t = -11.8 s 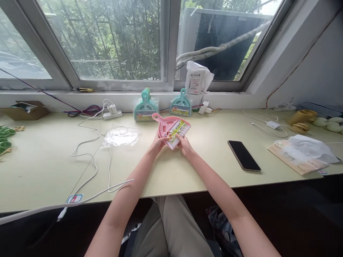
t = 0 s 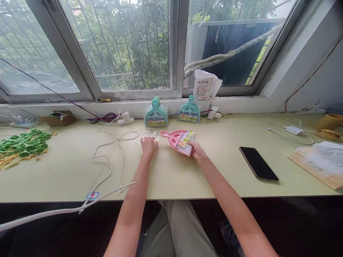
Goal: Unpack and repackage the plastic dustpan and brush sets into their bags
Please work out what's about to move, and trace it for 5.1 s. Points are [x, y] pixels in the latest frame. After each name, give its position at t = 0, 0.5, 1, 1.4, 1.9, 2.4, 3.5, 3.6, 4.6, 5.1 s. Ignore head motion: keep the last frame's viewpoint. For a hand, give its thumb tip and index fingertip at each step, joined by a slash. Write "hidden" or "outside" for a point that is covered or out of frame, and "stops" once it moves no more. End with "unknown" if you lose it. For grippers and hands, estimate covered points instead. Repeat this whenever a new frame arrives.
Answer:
pink dustpan and brush set: [180, 141] [181, 142] [178, 140] [177, 138] [176, 134] [181, 130] [183, 129] stops
colorful paper label strip: [186, 139] [186, 140] [184, 139] [183, 138] [185, 135] [190, 133] [190, 131] [190, 131] [193, 131] [190, 133]
clear plastic bag: [150, 138] [148, 137] [153, 135] [162, 128] [164, 121] [171, 125] [176, 128] [177, 128] [183, 129] [181, 131]
left hand: [156, 142]/[156, 140] [152, 144]/[157, 139] [158, 138]/[162, 131] [170, 138]/[172, 135] [163, 130]/[172, 129] [174, 135]/[178, 131] [186, 142]/[167, 130] [186, 142]/[165, 131] [187, 142]/[187, 138] [181, 139]/[179, 133]
right hand: [186, 143]/[185, 139] [187, 143]/[187, 140] [185, 142]/[184, 139] [182, 141]/[183, 138] [184, 139]/[183, 136] [188, 136]/[188, 134] [187, 138]/[189, 133] [187, 138]/[189, 134] [190, 137]/[195, 132] [188, 139]/[193, 132]

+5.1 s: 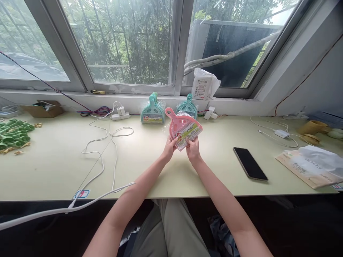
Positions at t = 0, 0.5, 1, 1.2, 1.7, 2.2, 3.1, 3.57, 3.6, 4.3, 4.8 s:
pink dustpan and brush set: [183, 128] [177, 127] [168, 126] [169, 129] [171, 133] [176, 136] [179, 133] [177, 130] [176, 130] [183, 122] [185, 112]
colorful paper label strip: [188, 132] [181, 132] [170, 128] [172, 131] [173, 135] [178, 138] [180, 140] [177, 137] [176, 137] [182, 127] [184, 118]
clear plastic bag: [182, 128] [177, 129] [168, 127] [169, 130] [171, 133] [176, 137] [179, 135] [177, 131] [176, 131] [183, 122] [185, 113]
left hand: [179, 137]/[177, 131] [171, 135]/[170, 128] [161, 131]/[162, 127] [161, 132]/[163, 128] [164, 135]/[167, 133] [171, 144]/[173, 140] [171, 136]/[173, 134] [166, 137]/[166, 136] [165, 137]/[165, 136] [162, 136]/[164, 134] [162, 137]/[166, 137]
right hand: [186, 137]/[191, 131] [188, 135]/[187, 134] [191, 138]/[184, 132] [194, 135]/[193, 131] [189, 134]/[187, 135] [192, 134]/[189, 135] [191, 136]/[192, 133] [186, 137]/[188, 132] [184, 138]/[188, 132] [191, 129]/[192, 126] [192, 120]/[195, 118]

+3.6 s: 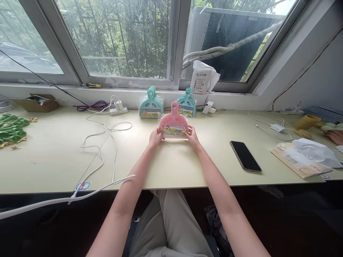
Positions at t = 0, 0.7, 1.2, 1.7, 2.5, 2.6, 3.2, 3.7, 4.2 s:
pink dustpan and brush set: [175, 124] [181, 116] [184, 107] [185, 105] stops
colorful paper label strip: [175, 131] [181, 122] [183, 113] [184, 110] [185, 110] [184, 111] [183, 112] [185, 110] [186, 110]
clear plastic bag: [175, 126] [181, 117] [184, 107] [185, 105] stops
right hand: [183, 132]/[186, 126] [190, 123]/[190, 120] [190, 115]/[193, 113] [192, 113]/[195, 110] [191, 111]/[197, 108] [191, 112]/[197, 108] [185, 115]/[196, 108] [188, 114]/[197, 110] [188, 113]/[198, 110]

